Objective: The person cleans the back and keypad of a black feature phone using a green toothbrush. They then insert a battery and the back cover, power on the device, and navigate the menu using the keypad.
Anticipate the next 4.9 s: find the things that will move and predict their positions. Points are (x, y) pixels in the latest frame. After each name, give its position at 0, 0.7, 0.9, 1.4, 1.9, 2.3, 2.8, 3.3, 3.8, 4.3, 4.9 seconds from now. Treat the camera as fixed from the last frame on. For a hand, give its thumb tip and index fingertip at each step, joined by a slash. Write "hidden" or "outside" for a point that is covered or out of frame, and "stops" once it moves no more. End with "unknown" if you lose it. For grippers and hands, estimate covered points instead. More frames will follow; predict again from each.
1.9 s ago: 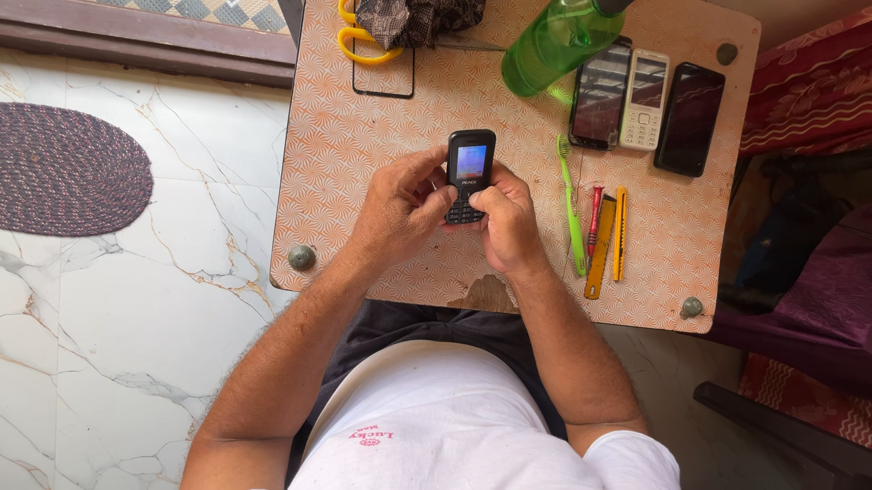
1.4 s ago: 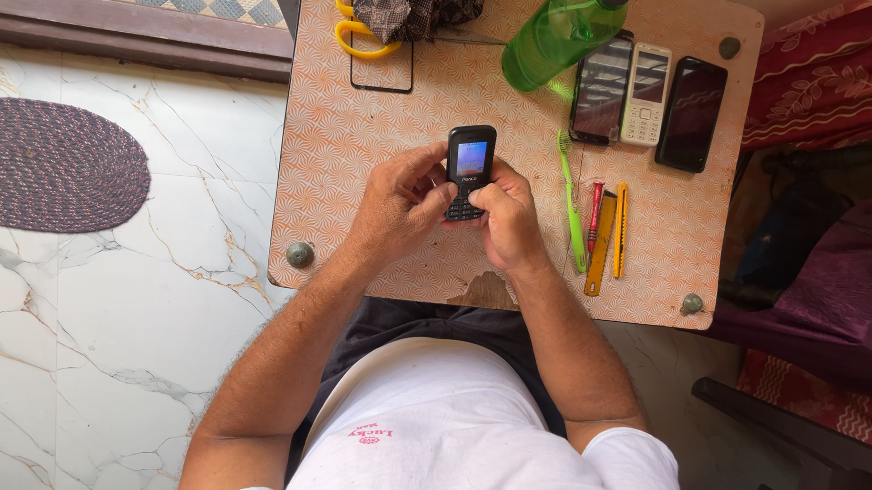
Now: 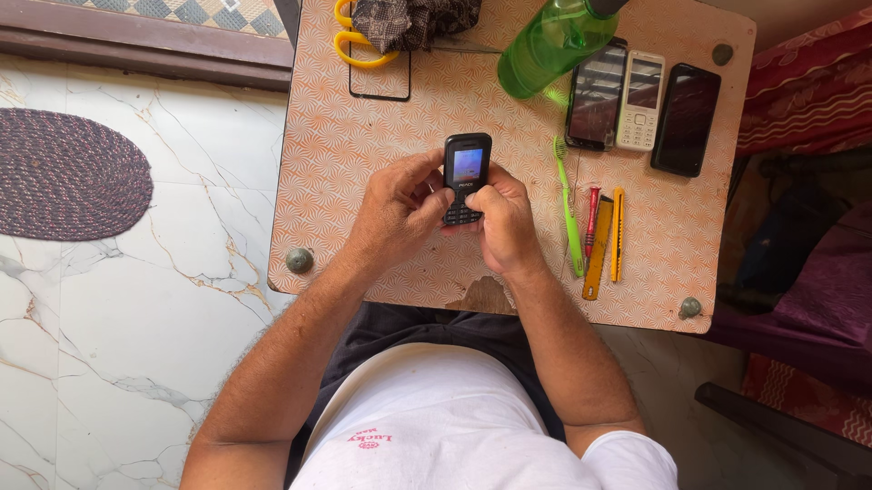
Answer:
black feature phone: (465, 180) (465, 179) (464, 179) (463, 180) (464, 178) (462, 175) (464, 176) (450, 163) (458, 168) (459, 174) (448, 182)
left hand: (445, 198)/(453, 153) (444, 198)/(453, 155) (444, 198)/(454, 153) (442, 198)/(453, 153) (443, 194)/(448, 152) (442, 190)/(447, 151) (435, 182)/(449, 150) (433, 177)/(436, 133) (401, 153)/(430, 136) (400, 146)/(431, 154) (419, 158)/(429, 165)
right hand: (474, 196)/(455, 176) (473, 198)/(455, 176) (473, 197)/(455, 174) (472, 203)/(452, 174) (475, 203)/(453, 171) (474, 206)/(451, 168) (470, 203)/(456, 169) (466, 189)/(455, 152) (447, 202)/(530, 147) (449, 212)/(542, 156) (445, 219)/(530, 161)

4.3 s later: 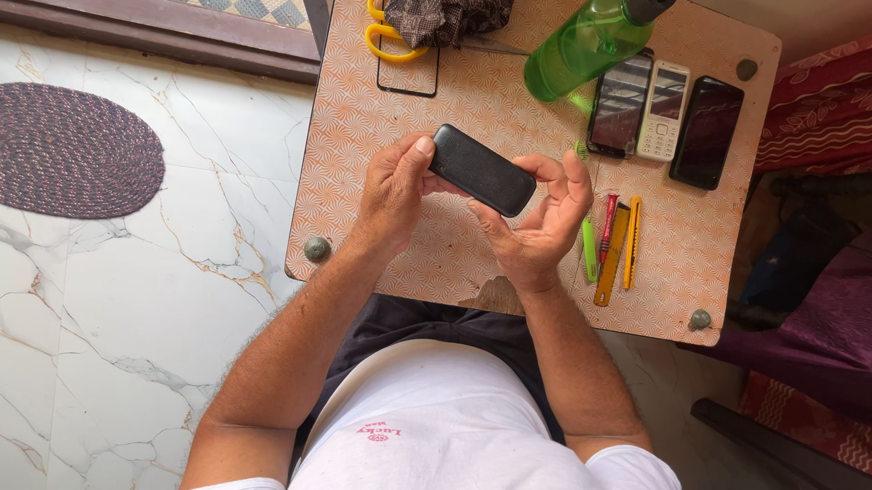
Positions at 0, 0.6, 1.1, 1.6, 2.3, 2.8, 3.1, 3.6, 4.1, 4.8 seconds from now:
black feature phone: (482, 170) (471, 178) (469, 176) (471, 178) (471, 174) (470, 177) (472, 177) (473, 175) (480, 175) (428, 243)
left hand: (425, 140)/(454, 149) (445, 152)/(452, 160) (418, 159)/(442, 140) (437, 148)/(449, 162) (409, 145)/(448, 168) (438, 150)/(447, 167) (441, 150)/(446, 168) (440, 153)/(446, 169) (474, 205)/(468, 128) (438, 169)/(458, 132)
right hand: (469, 208)/(568, 156) (465, 214)/(556, 160) (466, 212)/(560, 158) (464, 214)/(559, 158) (467, 211)/(561, 149) (468, 216)/(554, 149) (468, 216)/(556, 148) (470, 215)/(558, 148) (477, 215)/(557, 157) (388, 210)/(388, 84)

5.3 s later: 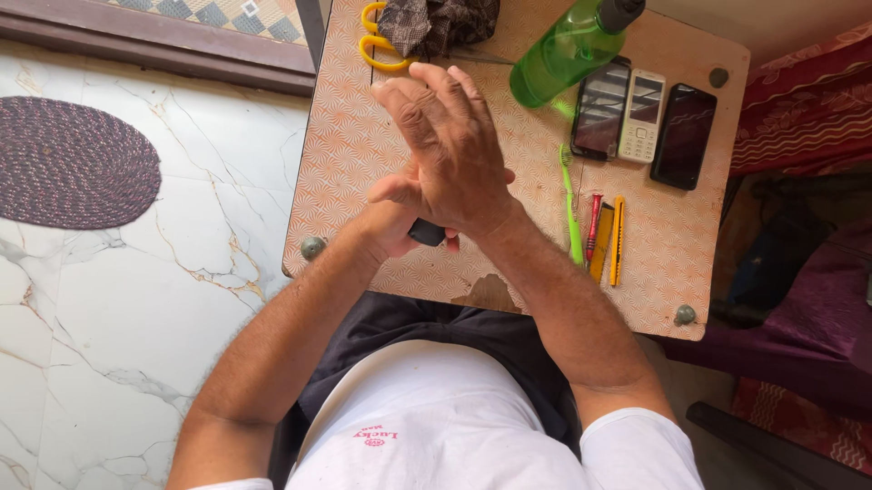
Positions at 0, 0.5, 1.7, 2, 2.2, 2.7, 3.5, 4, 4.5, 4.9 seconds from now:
black feature phone: (428, 230) (441, 171) (475, 165) stops
left hand: (443, 154)/(468, 149) (424, 124)/(468, 111) (454, 177)/(471, 131) (453, 184)/(468, 133) (456, 181)/(469, 132) (457, 181)/(467, 137) (455, 174)/(468, 139) (460, 180)/(470, 146) stops
right hand: (374, 196)/(379, 84) (506, 129)/(493, 67) (483, 194)/(470, 158) (482, 195)/(472, 160) (482, 191)/(469, 152) (479, 191)/(468, 161) (489, 194)/(468, 153) (482, 194)/(469, 154) (484, 197)/(469, 163) (491, 196)/(468, 159)

